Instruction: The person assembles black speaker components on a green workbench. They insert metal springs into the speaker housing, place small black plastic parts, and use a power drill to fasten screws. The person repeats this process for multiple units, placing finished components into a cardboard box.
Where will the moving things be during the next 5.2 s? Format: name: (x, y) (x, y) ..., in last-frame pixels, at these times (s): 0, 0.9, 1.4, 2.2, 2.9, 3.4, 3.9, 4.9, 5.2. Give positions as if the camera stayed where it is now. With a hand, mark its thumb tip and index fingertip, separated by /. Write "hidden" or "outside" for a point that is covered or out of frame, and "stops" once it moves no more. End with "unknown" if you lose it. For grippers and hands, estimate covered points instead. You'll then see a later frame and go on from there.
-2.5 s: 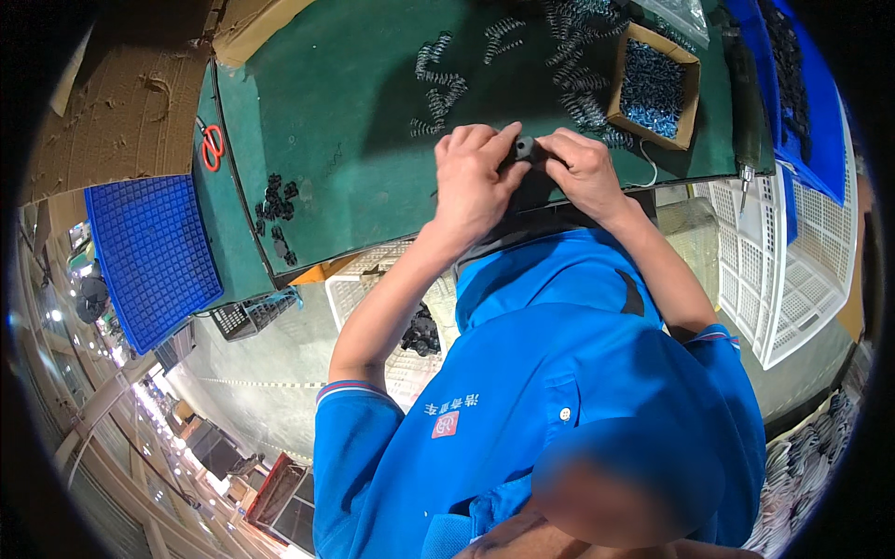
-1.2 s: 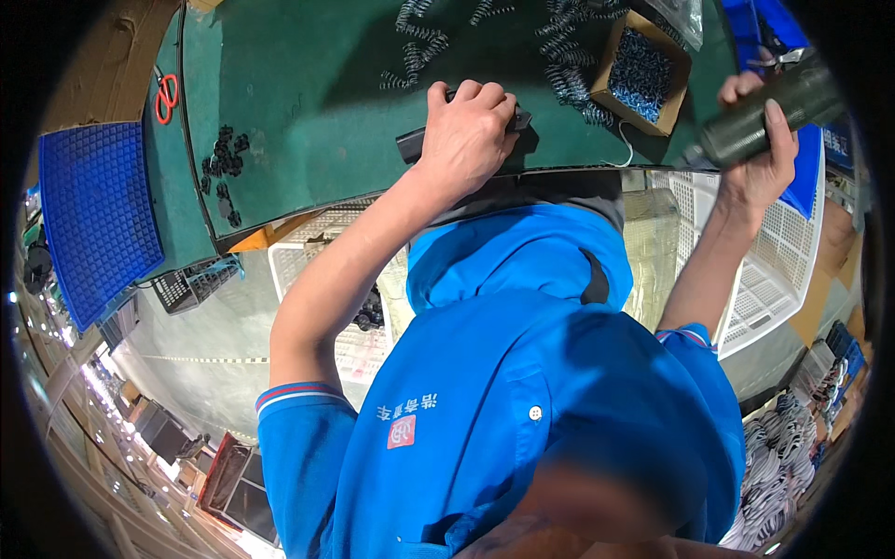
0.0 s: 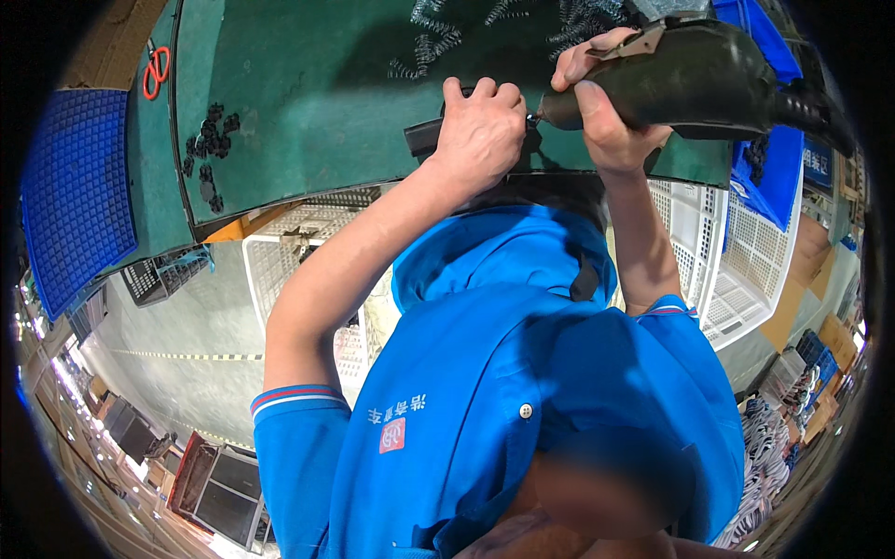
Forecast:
dark green electric screwdriver: (671, 81) (718, 81) (719, 133) stops
black round plastic housing: hidden hidden hidden (498, 11) (541, 106) (541, 106) (541, 106) (514, 116) (513, 118)
metal coil spring: hidden hidden hidden hidden hidden (503, 60) (515, 71) stops
small black plastic insert: hidden hidden hidden hidden hidden hidden outside (558, 72) (546, 65)
left hand: (513, 127)/(511, 118) (336, 221)/(332, 197) outside outside (507, 24)/(506, 7) (512, 69)/(512, 56) (514, 85)/(510, 44) (505, 104)/(491, 79) (507, 104)/(492, 79)
right hand: (578, 83)/(601, 40) (712, 88)/(719, 79) (645, 92)/(647, 89) (682, 221)/(692, 211) (689, 222)/(698, 216) (690, 222)/(697, 214) outside (557, 80)/(564, 67) (541, 68)/(545, 63)

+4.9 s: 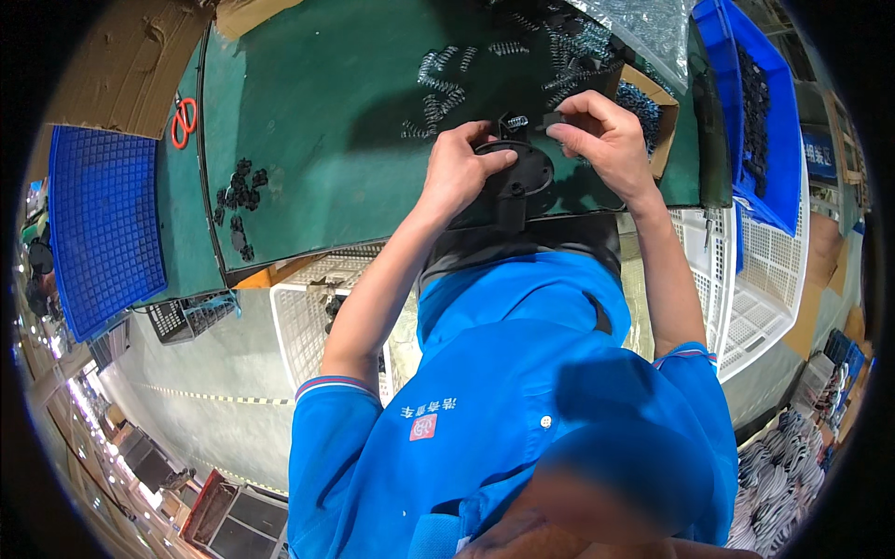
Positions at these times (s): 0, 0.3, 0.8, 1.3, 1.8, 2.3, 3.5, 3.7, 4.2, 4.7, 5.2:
black round plastic housing: (515, 170) (514, 173) (515, 161) (554, 218) (558, 226) (508, 179) (503, 183) (507, 182) (498, 191) (510, 196) (492, 190)
small black plastic insert: (552, 122) (542, 116) (531, 117) (537, 190) (539, 185) (518, 170) (525, 169) (532, 169) (526, 170) (520, 170) (527, 172)
left hand: (510, 157)/(496, 132) (512, 156)/(496, 132) (482, 122)/(491, 130) (504, 203)/(510, 170) (505, 198)/(510, 178) (519, 183)/(517, 148) (515, 185)/(506, 167) (514, 184)/(507, 163) (512, 198)/(503, 178) (516, 190)/(507, 167) (510, 203)/(502, 183)
right hand: (552, 130)/(558, 116) (538, 119)/(541, 114) (523, 126)/(526, 114) (526, 205)/(530, 178) (531, 203)/(538, 180) (538, 173)/(530, 167) (544, 185)/(544, 151) (539, 186)/(533, 156) (533, 189)/(533, 180) (532, 183)/(530, 166) (523, 200)/(528, 170)

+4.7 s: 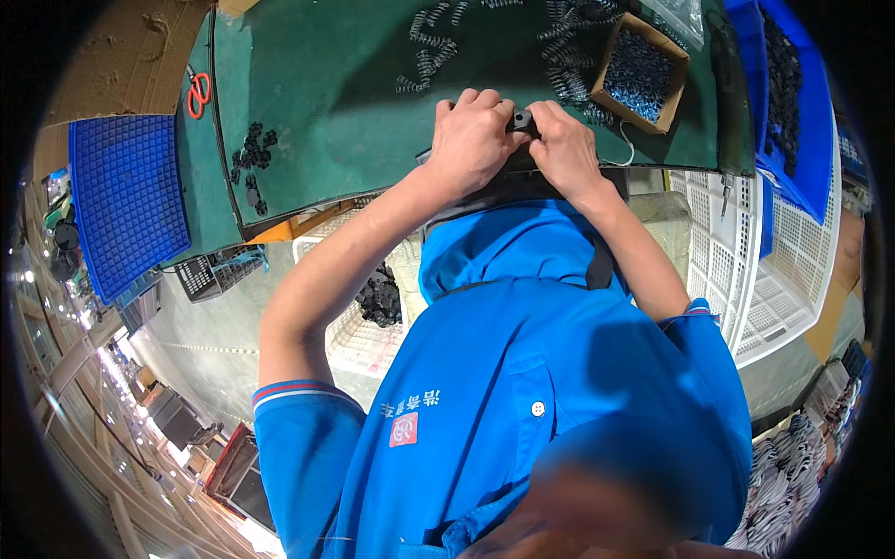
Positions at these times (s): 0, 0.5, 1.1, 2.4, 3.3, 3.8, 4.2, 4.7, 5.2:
black round plastic housing: (492, 143) (473, 140) (494, 152) (498, 133) (464, 131) (469, 136) stops
left hand: (517, 140)/(508, 117) (512, 153)/(504, 133) (510, 130)/(510, 115) (517, 125)/(513, 96) (503, 137)/(504, 103) (512, 140)/(505, 106) (506, 142)/(501, 111) (505, 146)/(502, 105) (509, 144)/(498, 111)
right hand: (535, 133)/(532, 116) (526, 150)/(530, 120) (529, 139)/(534, 110) (531, 121)/(525, 102) (523, 136)/(516, 105) (525, 133)/(524, 111) (519, 146)/(520, 108) (535, 138)/(521, 114) (530, 137)/(520, 101)

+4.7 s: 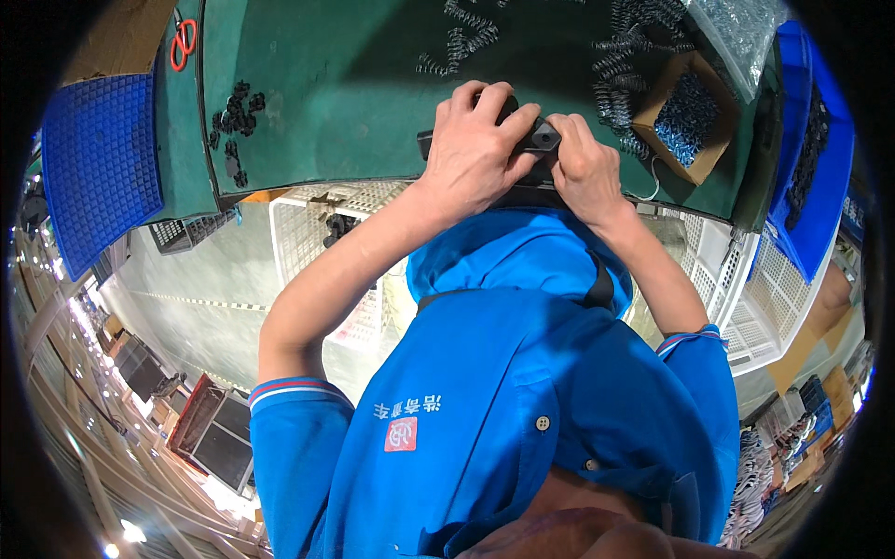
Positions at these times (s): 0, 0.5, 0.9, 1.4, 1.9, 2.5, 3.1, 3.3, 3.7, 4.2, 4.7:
dark green electric screwdriver: (758, 168) (758, 168) (758, 168) (758, 168) (764, 146) (758, 150) (734, 126) (731, 126) (730, 140) (718, 137) (831, 204)
black round plastic housing: (487, 137) (488, 132) (488, 128) (487, 130) (503, 120) stops
small black plastic insert: (545, 138) (551, 126) (546, 128) (550, 130) (567, 126) (571, 127) hidden hidden hidden hidden (562, 123)
small bluish metal screw: hidden hidden hidden hidden hidden (587, 158) (564, 133) (562, 134) (562, 135) (555, 135) (562, 122)
left hand: (527, 153)/(534, 109) (530, 149)/(525, 111) (529, 150)/(539, 104) (531, 143)/(527, 113) (549, 136)/(541, 110) stops
right hand: (557, 148)/(550, 120) (553, 145)/(553, 107) (542, 144)/(554, 111) (679, 122)/(706, 90) (742, 161)/(762, 167) (724, 129)/(753, 71) (662, 99)/(710, 39) (656, 95)/(696, 47) (658, 113)/(720, 48) (609, 125)/(653, 43) (803, 177)/(823, 154)

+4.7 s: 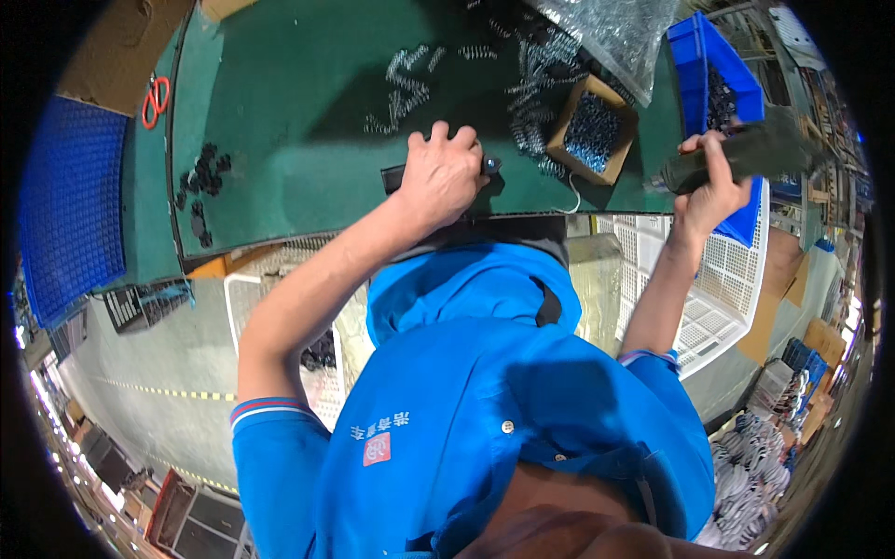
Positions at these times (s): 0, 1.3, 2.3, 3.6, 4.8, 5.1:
dark green electric screwdriver: (734, 157) (676, 167) stops
black round plastic housing: hidden outside (471, 171) (471, 171) (491, 176) (492, 180)
metal coil spring: hidden hidden (480, 56) (510, 136) stops
small black plastic insert: hidden hidden hidden hidden (557, 142) (528, 138)
left hand: (476, 184)/(468, 162) outside (463, 55)/(467, 44) (470, 34)/(469, 16) (488, 153)/(478, 116) (494, 161)/(480, 126)
right hand: (701, 145)/(717, 121) (619, 141)/(619, 132) (643, 252)/(652, 243) (647, 255)/(655, 249) (552, 153)/(558, 136) (527, 146)/(536, 132)

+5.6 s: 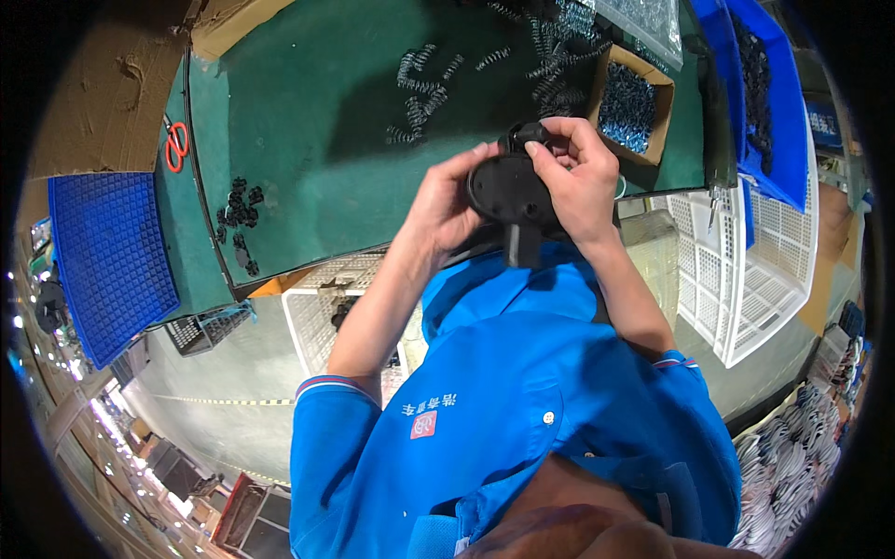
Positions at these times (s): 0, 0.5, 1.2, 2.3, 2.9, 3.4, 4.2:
black round plastic housing: (509, 191) (510, 220) (500, 231) (476, 184) (487, 196) (477, 217) (480, 222)
small black plastic insert: (531, 134) (523, 172) (533, 183) (510, 158) (524, 166) (523, 183) (526, 186)
left hand: (475, 144)/(501, 146) (491, 184)/(495, 154) (503, 190)/(505, 157) (514, 178)/(501, 145) (504, 179)/(494, 153) (490, 177)/(503, 179) (493, 186)/(506, 189)
right hand: (530, 148)/(541, 131) (528, 187)/(542, 170) (534, 198)/(548, 178) (530, 164)/(521, 154) (520, 175)/(521, 155) (526, 197)/(527, 173) (521, 206)/(529, 185)

